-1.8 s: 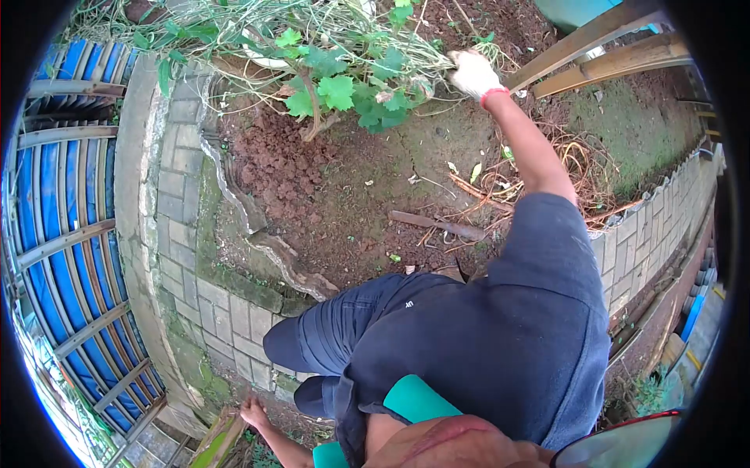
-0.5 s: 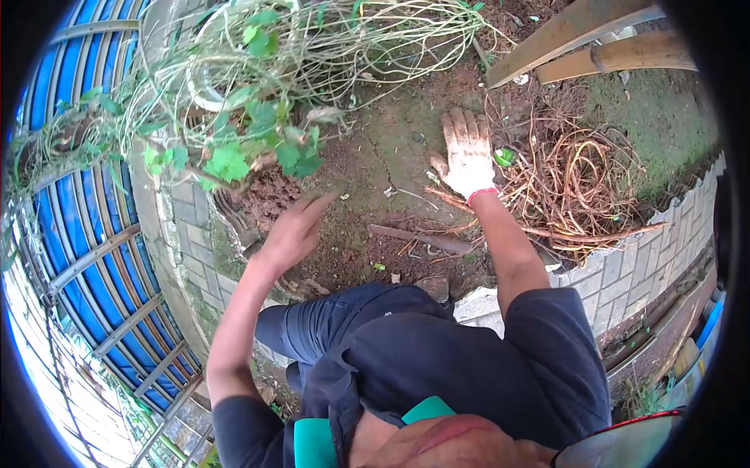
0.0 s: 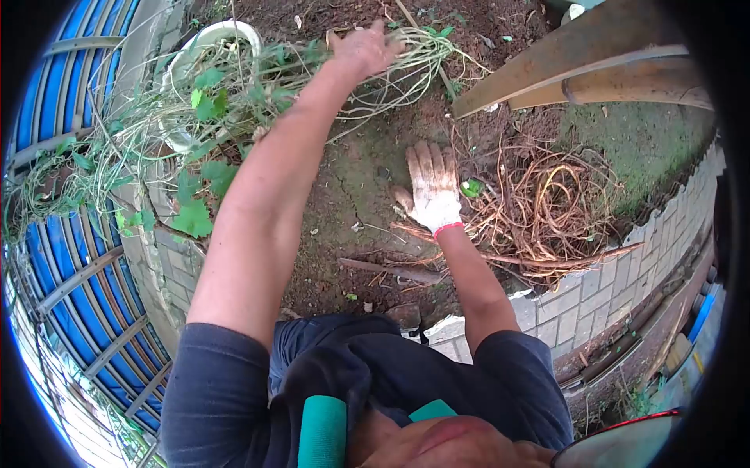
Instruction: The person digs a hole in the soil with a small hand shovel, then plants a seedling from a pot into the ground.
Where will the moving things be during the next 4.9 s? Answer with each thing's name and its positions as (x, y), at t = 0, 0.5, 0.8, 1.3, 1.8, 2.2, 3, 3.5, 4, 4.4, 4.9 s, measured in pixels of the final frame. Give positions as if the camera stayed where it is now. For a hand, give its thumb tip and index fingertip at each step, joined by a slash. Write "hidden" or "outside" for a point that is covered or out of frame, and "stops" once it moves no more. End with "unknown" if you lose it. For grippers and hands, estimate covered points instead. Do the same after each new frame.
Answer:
left hand: (395, 46)/(387, 30) (441, 92)/(433, 82) (421, 26)/(424, 21) (428, 32)/(437, 38) (431, 13)/(431, 15) (417, 3)/(414, 5) (447, 23)/(451, 9) (402, 34)/(401, 36) (422, 51)/(427, 52) (436, 28)/(426, 21) (432, 27)/(424, 25)

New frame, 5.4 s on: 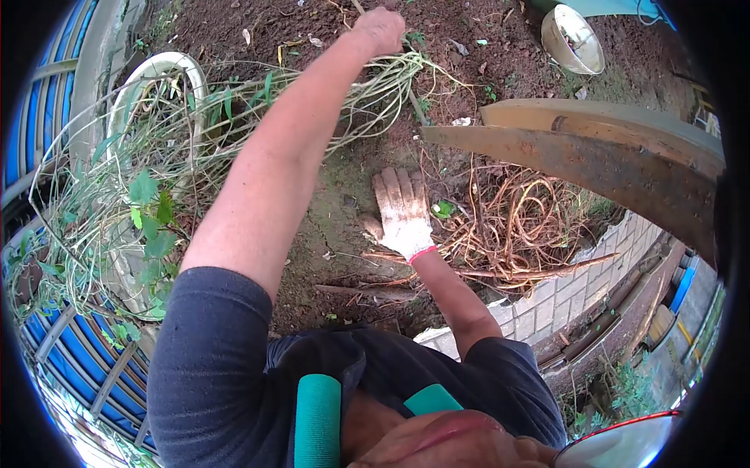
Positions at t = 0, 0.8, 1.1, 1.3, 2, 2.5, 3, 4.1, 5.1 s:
small green seedling: (399, 50) (399, 50) (399, 50) (399, 50) (399, 50) (399, 61) (392, 42) (378, 41) (276, 93)
short wooden stick: hidden hidden (403, 29) (362, 8) (370, 30) stops
left hand: (395, 40)/(392, 36) (416, 47)/(403, 34) (413, 4)/(405, 13) (375, 33)/(358, 19) (377, 66)/(382, 57) (390, 75)/(394, 65) (392, 57)/(393, 55) (377, 51)/(381, 53) (292, 67)/(298, 64)

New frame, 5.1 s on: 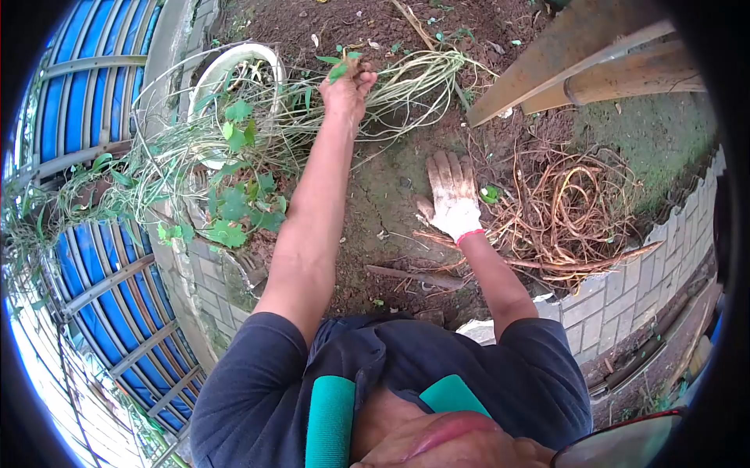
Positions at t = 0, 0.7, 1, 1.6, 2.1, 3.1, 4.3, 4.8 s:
small green seedling: (341, 64) hidden hidden hidden hidden hidden (169, 399) (171, 383)
left hand: (354, 58)/(358, 57) (372, 84)/(366, 82) (389, 75)/(386, 63) (397, 72)/(397, 74) (397, 82)/(390, 87) (386, 88)/(381, 87) (222, 381)/(221, 379) (188, 409)/(188, 405)
right hand: (425, 200)/(433, 160) (421, 196)/(431, 158) (420, 196)/(430, 158) (420, 196)/(429, 157) (422, 199)/(432, 159) (425, 200)/(434, 160) (415, 204)/(421, 168) (307, 268)/(313, 254)

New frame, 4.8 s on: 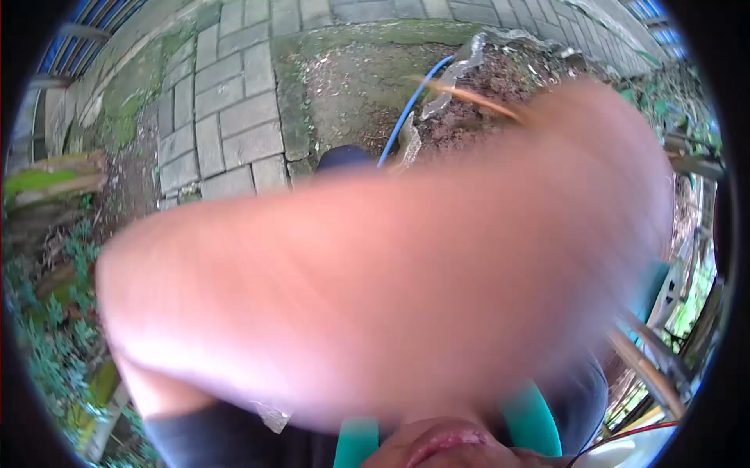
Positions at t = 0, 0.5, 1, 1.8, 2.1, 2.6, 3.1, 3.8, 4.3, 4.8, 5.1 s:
small green seedling: (569, 130) (498, 55) (507, 56) (513, 75) (480, 84) (440, 65) (450, 77) (449, 72) (448, 75) (426, 65) (421, 59)
left hand: (567, 193)/(556, 177) (440, 68)/(444, 66) (444, 85)/(438, 81) (460, 71)/(461, 58) (455, 98)/(459, 91) (469, 89)/(468, 102) (467, 109)/(465, 120) (466, 97)/(469, 91) (460, 98)/(469, 99) (449, 82)/(452, 73) (454, 89)/(457, 82)
right hand: (497, 205)/(501, 202) (443, 75)/(438, 55) (476, 76)/(483, 66) (460, 110)/(457, 105) (456, 125)/(466, 118) (473, 130)/(478, 121) (493, 107)/(489, 93) (477, 115)/(479, 103) (519, 117)/(516, 102) (447, 146)/(446, 132) (445, 146)/(440, 132)

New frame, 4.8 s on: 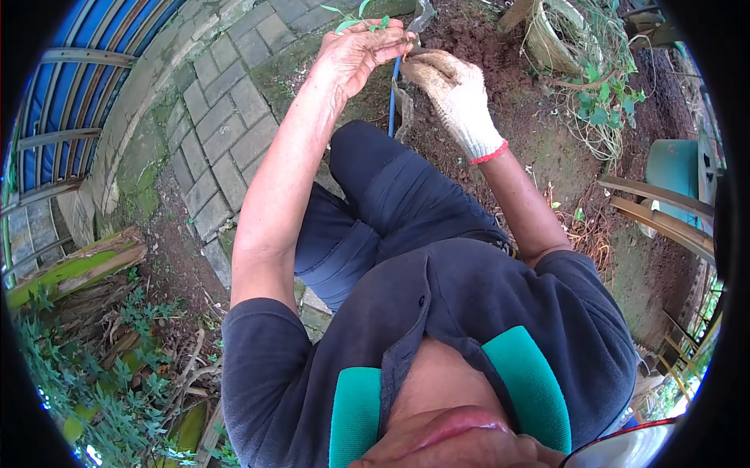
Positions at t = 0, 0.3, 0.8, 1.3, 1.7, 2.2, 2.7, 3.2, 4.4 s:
small green seedling: (363, 22) (358, 19) (363, 15) (392, 43) (398, 38) (433, 48) (497, 41) (486, 37) (495, 34)
left hand: (389, 26)/(392, 21) (392, 27)/(394, 22) (390, 28)/(396, 17) (393, 30)/(396, 22) (405, 34)/(404, 27) (431, 66)/(427, 51) (318, 62)/(305, 43) (280, 88)/(265, 76) (289, 68)/(274, 62)
right hand: (412, 75)/(408, 66) (411, 75)/(404, 69) (417, 46)/(406, 41) (413, 65)/(402, 61) (464, 43)/(461, 30) (434, 77)/(429, 77) (497, 55)/(501, 53) (497, 44)/(499, 47) (492, 53)/(501, 57)

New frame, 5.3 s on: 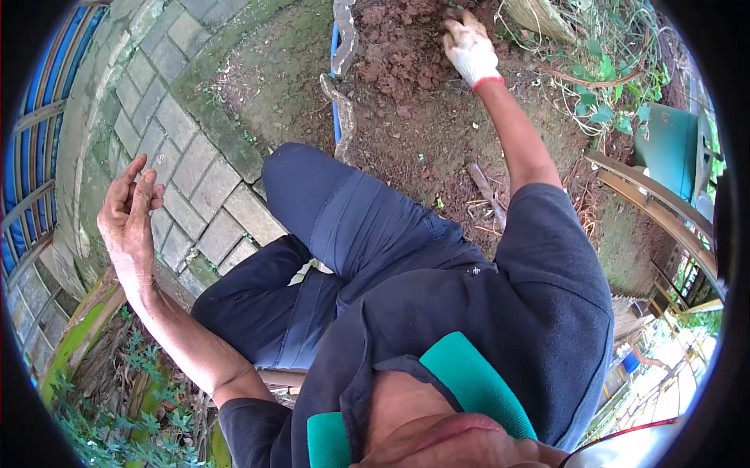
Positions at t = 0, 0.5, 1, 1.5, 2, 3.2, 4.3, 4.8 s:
left hand: (147, 172)/(142, 158) (152, 163)/(148, 149) (149, 161)/(145, 146) (158, 156)/(153, 141) (164, 155)/(157, 140) (163, 147)/(155, 134) (147, 182)/(140, 164) (151, 171)/(143, 154)
right hand: (449, 34)/(447, 22) (461, 13)/(465, 6) outside (452, 14)/(461, 8) (442, 26)/(447, 19) (393, 26)/(408, 11) (396, 43)/(417, 29) (471, 27)/(474, 18)

